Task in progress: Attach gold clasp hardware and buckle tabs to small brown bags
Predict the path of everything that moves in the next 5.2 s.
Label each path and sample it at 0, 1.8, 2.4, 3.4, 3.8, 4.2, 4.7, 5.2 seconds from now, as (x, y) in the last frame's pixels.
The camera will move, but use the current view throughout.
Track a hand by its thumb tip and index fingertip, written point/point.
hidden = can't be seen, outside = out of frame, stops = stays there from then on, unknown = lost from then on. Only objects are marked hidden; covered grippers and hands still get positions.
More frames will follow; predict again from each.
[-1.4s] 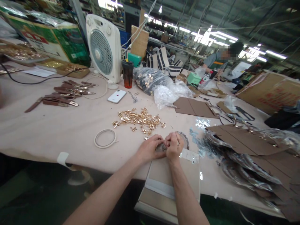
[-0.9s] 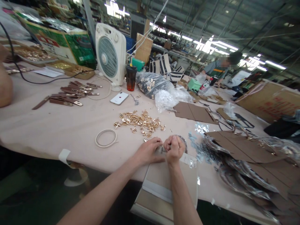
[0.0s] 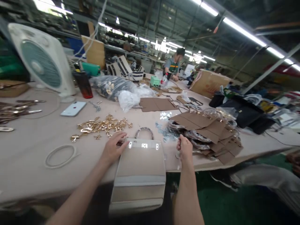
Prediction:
beige handbag: (140, 170) (143, 164) (141, 171) stops
small roll of plastic film: (181, 150) hidden (171, 147) stops
strip of masking tape: hidden outside (150, 166) (154, 169) (149, 164) (153, 168) (153, 166) (153, 161)
left hand: (127, 142)/(127, 135) outside (147, 168)/(148, 172) (153, 169)/(154, 175) (151, 159)/(152, 165) (154, 165)/(156, 170) (154, 163)/(156, 167) (152, 163)/(155, 159)
right hand: (180, 134)/(179, 140) (140, 172)/(139, 167) (158, 168)/(156, 159) (158, 168)/(157, 170) (164, 168)/(162, 168) (159, 144)/(159, 147) (157, 144)/(156, 146) (155, 146)/(155, 141)

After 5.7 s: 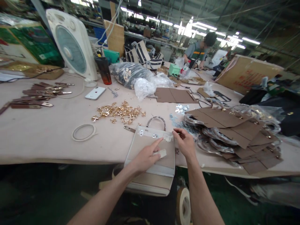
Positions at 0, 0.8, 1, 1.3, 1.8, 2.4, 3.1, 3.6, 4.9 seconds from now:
strip of masking tape: (162, 154) (159, 155) (160, 154) (160, 155) (158, 161) (158, 166) (160, 157) (160, 151) (160, 154)
left hand: (161, 155)/(163, 138) (158, 159)/(164, 142) (160, 156)/(162, 158) (162, 158)/(163, 160) (160, 158)/(160, 159) (161, 163)/(164, 165) (160, 158)/(164, 155) (159, 153)/(160, 137) (161, 155)/(164, 155)
right hand: (174, 132)/(174, 130) (161, 156)/(156, 153) (164, 155)/(161, 156) (165, 156)/(163, 159) (169, 141)/(169, 141) (155, 133)/(154, 134) (155, 131)/(154, 130) (164, 128)/(162, 126) (164, 155)/(163, 157)

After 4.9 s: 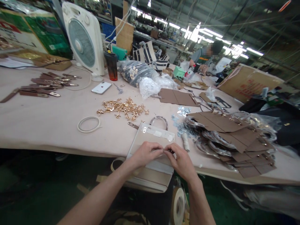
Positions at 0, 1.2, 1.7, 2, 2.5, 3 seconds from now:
strip of masking tape: (163, 151) hidden hidden hidden hidden (151, 165)
left hand: (163, 152)/(166, 153) (163, 162)/(166, 164) (161, 170)/(164, 170) (160, 170)/(162, 171) (159, 168)/(161, 171) (152, 165)/(155, 165)
right hand: (166, 152)/(165, 154) (162, 127)/(161, 127) (145, 127)/(145, 129) (145, 127)/(144, 129) (144, 128)/(146, 124) (147, 124)/(147, 124)

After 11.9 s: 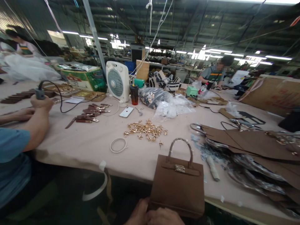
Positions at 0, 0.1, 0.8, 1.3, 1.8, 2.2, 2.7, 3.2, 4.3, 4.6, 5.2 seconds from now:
gold clasp piece: hidden hidden hidden hidden hidden hidden hidden (151, 139) (184, 146) stops
left hand: (158, 212)/(160, 205) (158, 212)/(159, 207) (161, 202)/(158, 194) (123, 174)/(124, 170) (121, 151)/(126, 148) (127, 153)/(130, 152) (128, 151)/(130, 152) (153, 141)/(153, 139) (183, 150)/(185, 146) (182, 149)/(185, 146) (181, 149)/(184, 146)

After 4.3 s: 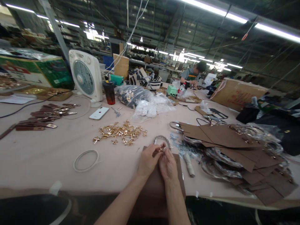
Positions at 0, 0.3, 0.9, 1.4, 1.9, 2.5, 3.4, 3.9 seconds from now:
left hand: (161, 153)/(162, 149) (160, 152)/(162, 149) (158, 152)/(161, 149) (157, 152)/(156, 143) (157, 152)/(156, 144) (160, 155)/(164, 145) (157, 147)/(158, 145) (157, 148)/(158, 145)
right hand: (166, 149)/(164, 145) (163, 150)/(162, 147) (161, 150)/(162, 147) (159, 150)/(157, 147) (158, 150)/(157, 149) (168, 147)/(164, 144) (157, 153)/(155, 148) (162, 151)/(161, 150)

